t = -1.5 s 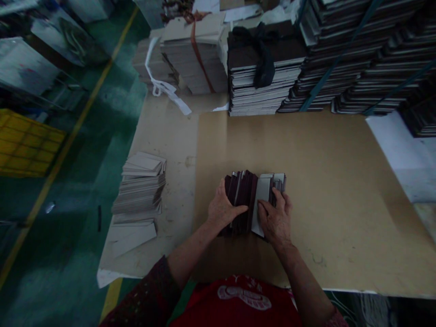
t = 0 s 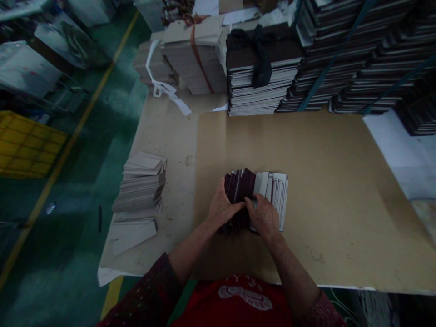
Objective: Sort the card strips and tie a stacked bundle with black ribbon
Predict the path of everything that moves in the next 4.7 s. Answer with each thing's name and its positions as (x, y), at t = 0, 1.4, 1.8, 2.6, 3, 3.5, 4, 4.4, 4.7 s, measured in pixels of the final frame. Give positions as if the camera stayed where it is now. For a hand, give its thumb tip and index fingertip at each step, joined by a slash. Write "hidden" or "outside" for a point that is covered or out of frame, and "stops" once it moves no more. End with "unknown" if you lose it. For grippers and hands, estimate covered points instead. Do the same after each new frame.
stack of maroon card strips: (240, 198) (240, 199) (243, 200) (242, 201) (235, 207) (239, 204) (238, 204) (235, 205) (233, 205)
fanned pile of white card strips: (271, 199) (278, 201) (288, 200) (285, 203) stops
left hand: (244, 202)/(223, 177) (243, 204)/(220, 177) (245, 205)/(221, 178) (245, 202)/(228, 185) (234, 205)/(227, 195) (246, 218)/(224, 191) (243, 216)/(225, 190) stops
right hand: (248, 199)/(252, 196) (257, 206)/(259, 188) (275, 205)/(283, 186) (255, 205)/(257, 197) (247, 212)/(245, 204) (248, 211)/(244, 207) (248, 211)/(244, 207) (250, 210)/(245, 209) (259, 210)/(254, 210)

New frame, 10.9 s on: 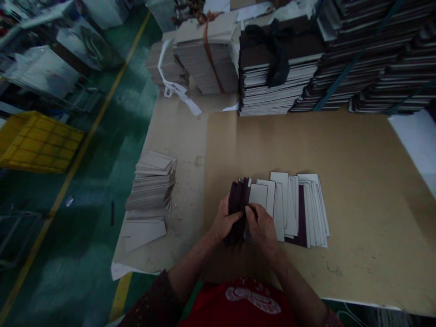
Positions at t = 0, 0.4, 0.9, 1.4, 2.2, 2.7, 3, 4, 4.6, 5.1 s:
right hand: (248, 208)/(247, 207) (246, 209)/(246, 207) (254, 211)/(253, 197) (245, 207)/(246, 205) (250, 207)/(248, 206) (259, 209)/(261, 199) (249, 205)/(250, 206) (246, 204)/(247, 205) (251, 205)/(252, 202) (246, 203)/(247, 206)

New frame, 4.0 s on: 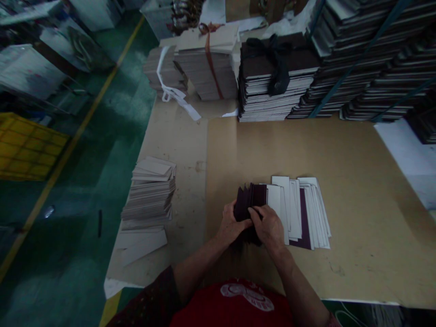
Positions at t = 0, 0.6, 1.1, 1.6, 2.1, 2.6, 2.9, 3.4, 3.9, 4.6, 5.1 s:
left hand: (252, 221)/(237, 201) (247, 217)/(239, 201) (248, 217)/(238, 201) (248, 217)/(238, 201) (249, 218)/(238, 201) (244, 216)/(239, 201) (245, 216)/(239, 201) (244, 216)/(239, 201) (245, 216)/(239, 201) (248, 221)/(236, 201) (245, 219)/(237, 200)

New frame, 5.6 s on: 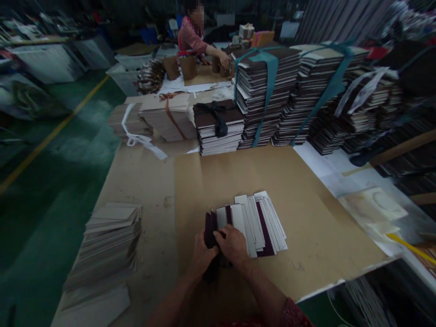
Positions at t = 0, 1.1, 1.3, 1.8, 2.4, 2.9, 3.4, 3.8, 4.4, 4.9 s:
stack of maroon card strips: (211, 240) (212, 239) (211, 239) (213, 239) (200, 237) (198, 240) stops
left hand: (217, 245)/(207, 229) (219, 244)/(207, 229) (218, 245)/(208, 230) (218, 244)/(211, 230) (205, 242)/(195, 229) (196, 238)/(196, 229) stops
right hand: (217, 231)/(218, 235) (217, 231)/(218, 236) (217, 232)/(218, 237) (219, 231)/(220, 238) (218, 236)/(216, 236) (201, 234)/(203, 233) (208, 233)/(210, 222) (201, 234)/(204, 233) (210, 235)/(208, 223) (206, 233)/(206, 233)

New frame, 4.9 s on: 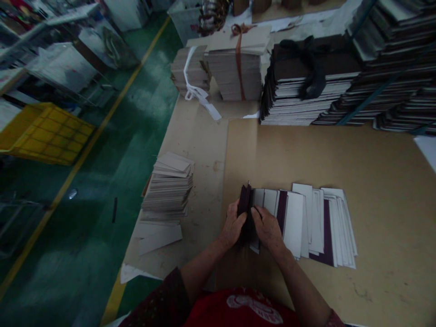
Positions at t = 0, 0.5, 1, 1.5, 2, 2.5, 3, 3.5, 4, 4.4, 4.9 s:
right hand: (254, 209)/(251, 207) (250, 209)/(248, 207) (255, 210)/(252, 208) (257, 211)/(254, 199) (251, 208)/(250, 206) (251, 209)/(248, 205) (249, 207)/(248, 206) (256, 209)/(255, 200) (248, 206)/(247, 204) stops

